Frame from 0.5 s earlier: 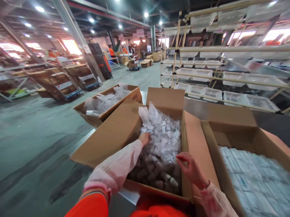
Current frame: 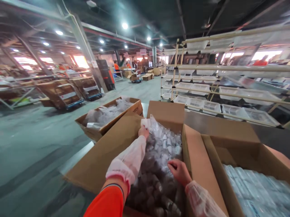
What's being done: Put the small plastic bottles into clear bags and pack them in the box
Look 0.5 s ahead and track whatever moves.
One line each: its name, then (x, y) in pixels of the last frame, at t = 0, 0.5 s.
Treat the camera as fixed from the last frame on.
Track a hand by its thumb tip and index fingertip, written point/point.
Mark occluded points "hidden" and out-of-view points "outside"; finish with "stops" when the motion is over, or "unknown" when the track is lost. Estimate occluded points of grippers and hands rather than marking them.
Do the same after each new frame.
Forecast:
clear bubble-wrap bag: (145, 125) (164, 154)
right hand: (166, 164)/(166, 166) (175, 159)/(169, 154)

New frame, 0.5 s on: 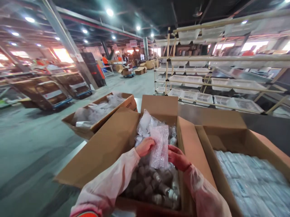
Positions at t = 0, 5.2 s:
clear bubble-wrap bag: (159, 146) (156, 196)
right hand: (170, 150)/(164, 145) (169, 200)/(165, 184)

